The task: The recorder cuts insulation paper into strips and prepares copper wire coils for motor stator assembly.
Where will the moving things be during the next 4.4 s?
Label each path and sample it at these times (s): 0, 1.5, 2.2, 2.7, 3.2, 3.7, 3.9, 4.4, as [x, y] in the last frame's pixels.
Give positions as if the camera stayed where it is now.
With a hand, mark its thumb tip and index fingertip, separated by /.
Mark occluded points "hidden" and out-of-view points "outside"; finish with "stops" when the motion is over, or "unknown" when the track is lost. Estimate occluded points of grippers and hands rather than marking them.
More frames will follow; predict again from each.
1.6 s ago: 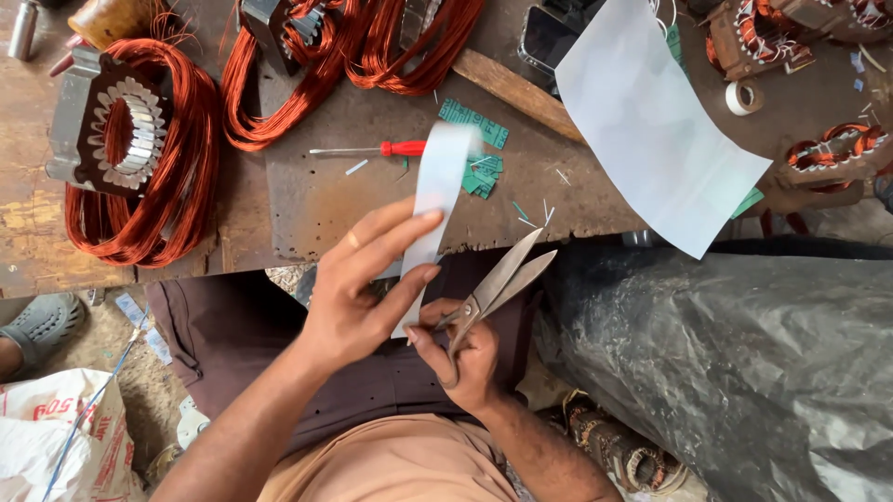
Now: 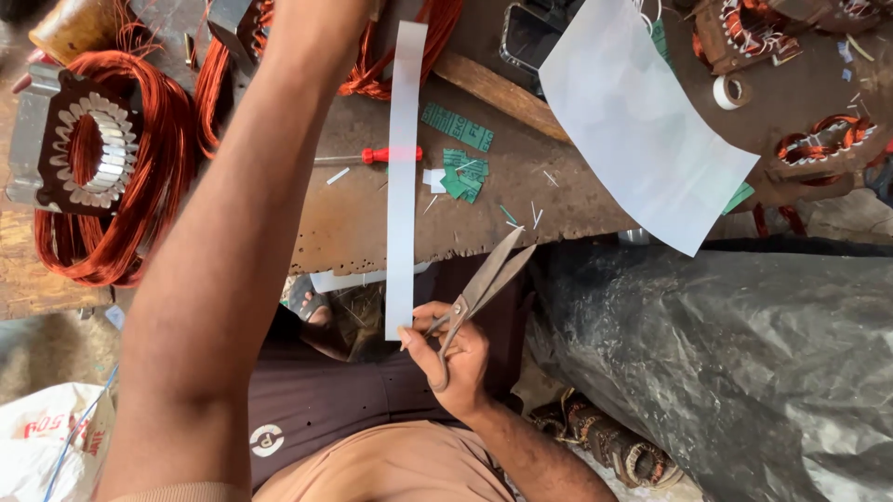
white insulation paper strip: [402, 181] [397, 205] [405, 126] [408, 115] [406, 113] [406, 113] [410, 119] [409, 123]
large metal scissors: [465, 303] [480, 310] [442, 316] [439, 305] [438, 303] [440, 301] [441, 298] [442, 293]
right hand: [408, 336]/[416, 314] [414, 340]/[423, 316] [398, 379]/[417, 349] [394, 357]/[418, 339] [396, 352]/[418, 341] [398, 352]/[422, 343] [398, 351]/[419, 335] [398, 345]/[423, 334]

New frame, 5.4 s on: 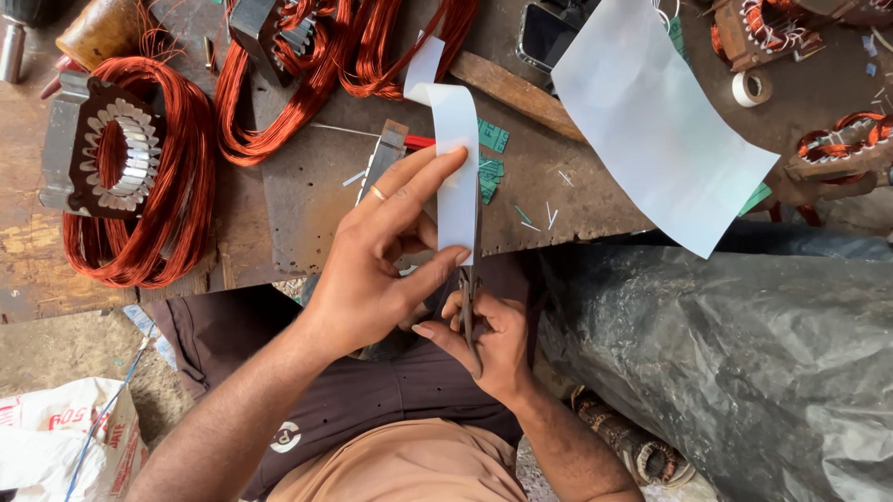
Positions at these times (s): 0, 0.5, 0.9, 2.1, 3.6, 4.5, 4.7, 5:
white insulation paper strip: [455, 139] [458, 159] [464, 149] [465, 157] [476, 176] [479, 232] [478, 246] [475, 245]
large metal scissors: [469, 280] [471, 298] [478, 273] [482, 270] [489, 274] [495, 263] stops
left hand: [459, 263]/[461, 152] [467, 261]/[470, 147] [468, 250]/[468, 128] [467, 247]/[473, 132] [473, 235]/[483, 124] [477, 248]/[489, 138] [477, 260]/[492, 157] [478, 254]/[490, 153]
right hand: [425, 331]/[449, 321] [426, 329]/[453, 318] [430, 330]/[444, 302] [433, 326]/[447, 305] [432, 322]/[450, 297] [438, 315]/[453, 279] [441, 312]/[454, 276] [436, 315]/[452, 288]

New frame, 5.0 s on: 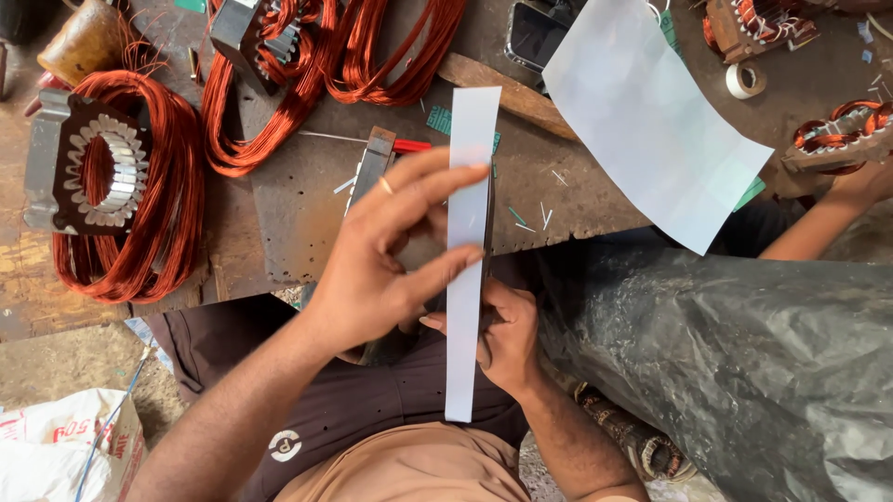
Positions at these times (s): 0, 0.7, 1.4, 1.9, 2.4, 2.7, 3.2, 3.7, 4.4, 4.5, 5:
white insulation paper strip: [466, 251] [477, 274] [453, 290] [275, 254] [284, 270] [305, 303] [268, 235] [238, 207] [223, 386] [224, 341] [276, 242]
large metal scissors: [488, 262] [498, 251] [537, 272] [554, 267] [572, 256] [546, 248] [515, 221] [520, 218] [535, 218] [545, 220] [537, 222]
small stator core without coils: [368, 179] [368, 179] [368, 179] [368, 179] [368, 179] [368, 179] [368, 179] [334, 184] stops
left hand: [470, 259]/[478, 158] [481, 286]/[487, 169] [431, 238]/[342, 124] [430, 298]/[439, 277] [424, 334]/[435, 313] [451, 326]/[464, 301] [328, 183]/[347, 141] [280, 165]/[326, 154] [420, 263]/[415, 252] [425, 261]/[418, 254] [428, 232]/[428, 205]
right hand: [433, 320]/[448, 292] [443, 318]/[456, 296] [488, 331]/[476, 299] [480, 322]/[491, 286] [499, 326]/[505, 284] [479, 320]/[485, 280] [451, 250]/[465, 227] [453, 250]/[467, 226] [468, 263]/[474, 226] [467, 258]/[478, 224] [459, 258]/[473, 231]

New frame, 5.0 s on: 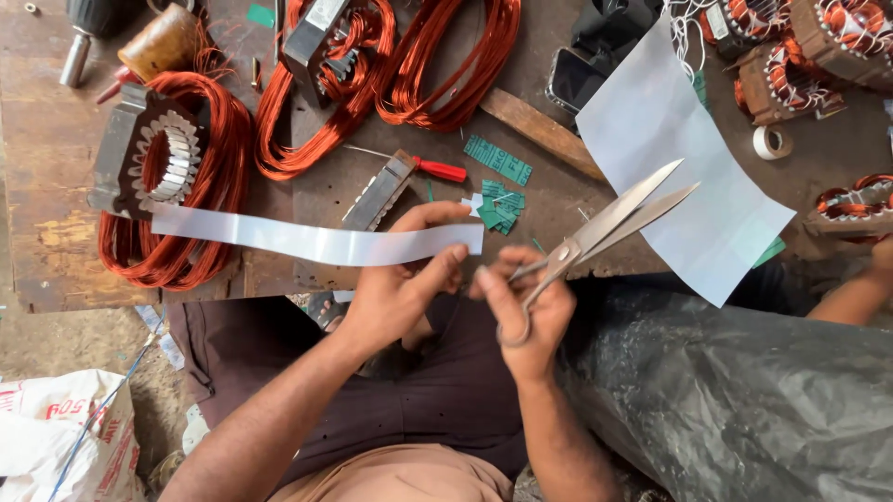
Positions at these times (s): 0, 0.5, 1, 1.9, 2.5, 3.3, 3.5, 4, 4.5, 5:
white insulation paper strip: [318, 244] [311, 252] [318, 253] [330, 269] [306, 265] [317, 260] [312, 263] [324, 260] [342, 252] [361, 248]
large metal scissors: [567, 254] [457, 304] [453, 297] stops
left hand: [464, 251]/[465, 226] [451, 232]/[456, 218] [459, 234]/[463, 218] stops
right hand: [486, 279]/[502, 255] [415, 358]/[432, 337] [412, 337]/[432, 327] [411, 341]/[432, 330] [412, 343]/[432, 341] [409, 346]/[432, 324] [411, 343]/[433, 340] stops

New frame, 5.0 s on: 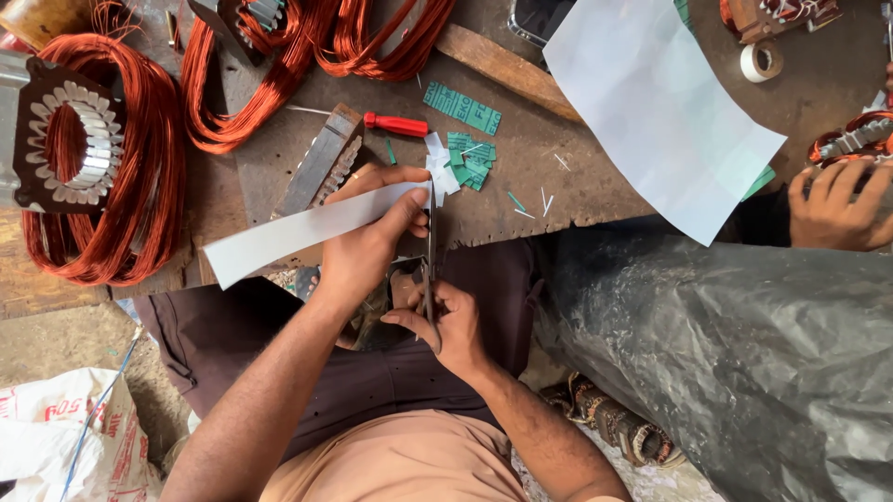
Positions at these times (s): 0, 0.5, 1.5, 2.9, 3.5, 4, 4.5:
white insulation paper strip: [315, 226] [330, 219] [355, 212] [386, 203] [392, 200] [395, 197] [402, 195]
right hand: [390, 320]/[413, 313] [389, 322]/[410, 305] [387, 322]/[408, 295] [387, 320]/[410, 296] [388, 319]/[412, 311] stops

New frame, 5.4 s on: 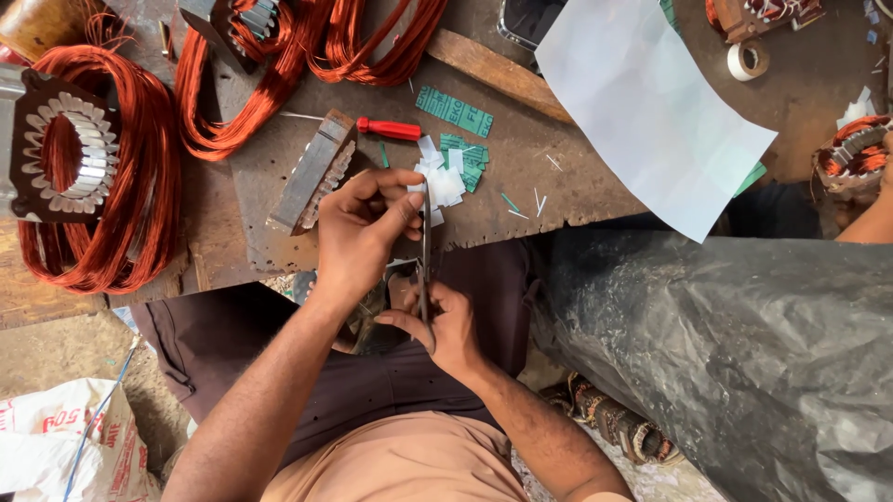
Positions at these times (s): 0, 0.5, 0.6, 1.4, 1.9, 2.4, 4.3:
large metal scissors: [426, 266] [428, 265] [428, 267] [432, 275] [434, 278] [454, 272] hidden
small stator core without coils: [314, 173] [314, 173] [314, 173] [314, 173] [314, 173] [314, 173] [304, 224]
left hand: [416, 197]/[418, 180] [414, 200]/[413, 188] [419, 205]/[412, 195] [423, 211]/[425, 189] [425, 214]/[429, 194] [407, 197]/[406, 163] [295, 259]/[315, 213]
right hand: [383, 318]/[409, 311] [390, 319]/[404, 301] [392, 322]/[404, 302] [394, 328]/[410, 306] [397, 330]/[418, 314] [412, 318]/[426, 307] outside

